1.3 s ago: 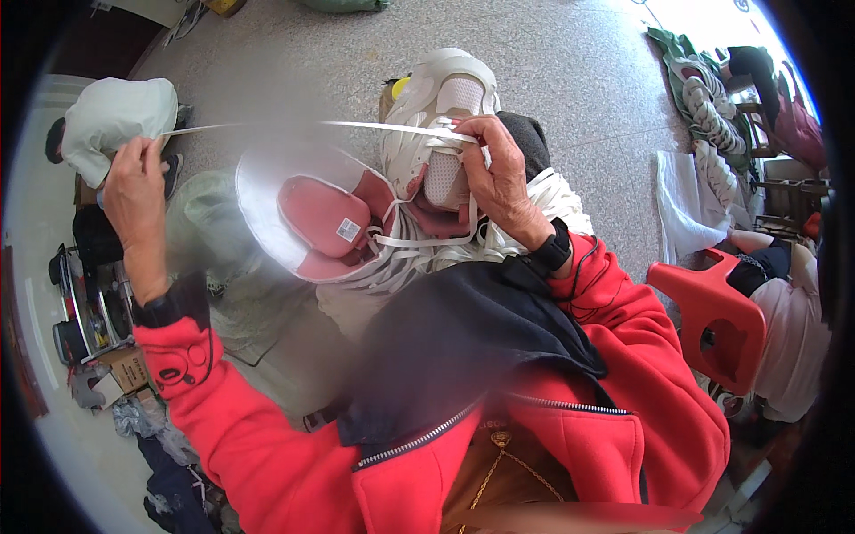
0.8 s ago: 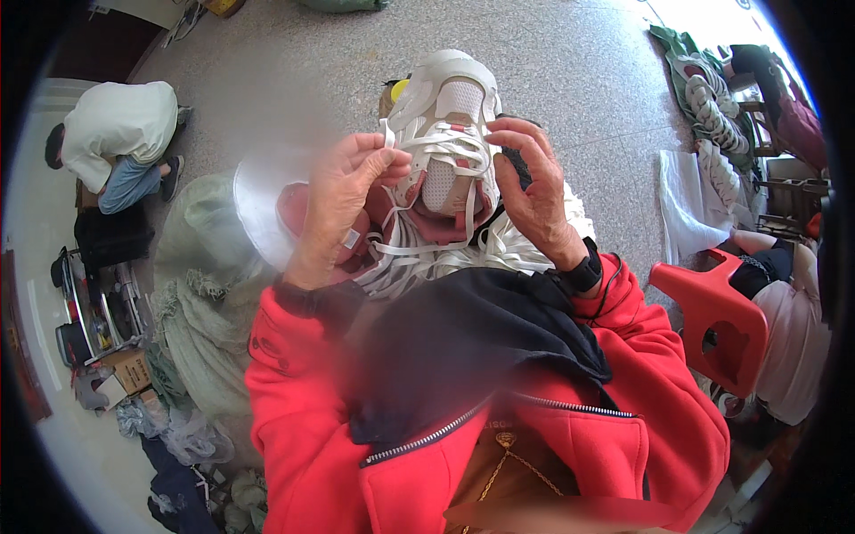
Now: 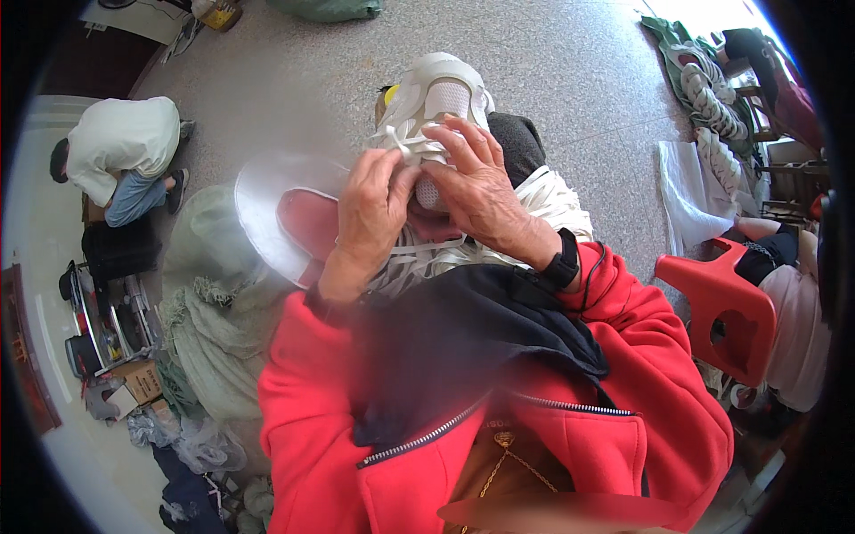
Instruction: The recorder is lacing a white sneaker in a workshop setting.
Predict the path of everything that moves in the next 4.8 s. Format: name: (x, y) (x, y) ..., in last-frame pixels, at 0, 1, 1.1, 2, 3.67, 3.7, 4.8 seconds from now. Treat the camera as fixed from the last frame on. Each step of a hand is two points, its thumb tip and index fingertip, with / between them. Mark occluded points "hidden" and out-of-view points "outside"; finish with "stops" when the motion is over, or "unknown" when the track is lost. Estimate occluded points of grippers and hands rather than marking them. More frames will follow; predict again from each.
white sneaker with pink lining: (436, 136) (438, 142) (439, 142) (442, 141) (455, 147) stops
flat white shoelace: (414, 144) (454, 165) (453, 168) (449, 168) (482, 173) (482, 172) (457, 167)
left hand: (415, 178)/(409, 165) (406, 183)/(399, 177) (406, 181)/(398, 172) (406, 179)/(406, 147) (360, 204)/(361, 189) (405, 218)/(407, 203) (465, 196)/(470, 190)
right hand: (446, 186)/(425, 170) (607, 214)/(611, 208) (586, 201)/(590, 191) (497, 190)/(517, 195) (669, 215)/(652, 227) (684, 213)/(666, 225) (493, 186)/(498, 183)

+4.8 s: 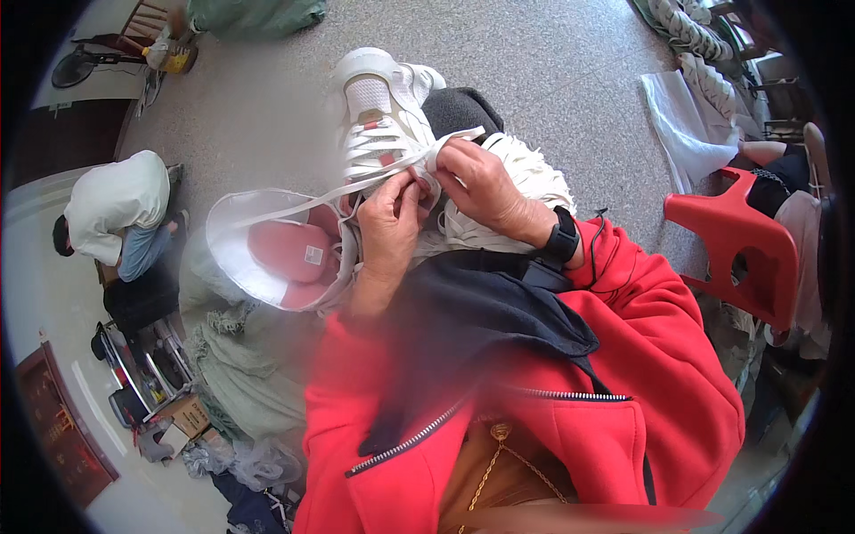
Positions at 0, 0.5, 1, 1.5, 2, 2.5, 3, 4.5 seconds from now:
white sneaker with pink lining: (385, 136) (384, 137) (382, 139) (380, 139) (376, 143) (374, 146) (359, 154) (364, 142)
flat white shoelace: (399, 160) (396, 162) (392, 162) (391, 161) (385, 172) (383, 167) (350, 168) (343, 154)
left hand: (417, 186)/(422, 178) (415, 184)/(417, 170) (417, 180)/(421, 168) (410, 186)/(413, 177) (313, 295)/(310, 289) (359, 197)/(360, 178) (172, 223)/(170, 216) (338, 179)/(338, 180)
right hand: (439, 170)/(442, 166) (440, 178)/(440, 171) (438, 180)/(440, 171) (427, 190)/(431, 176) (428, 188)/(451, 178) (428, 184)/(433, 155) (407, 207)/(382, 191) (384, 197)/(363, 178)

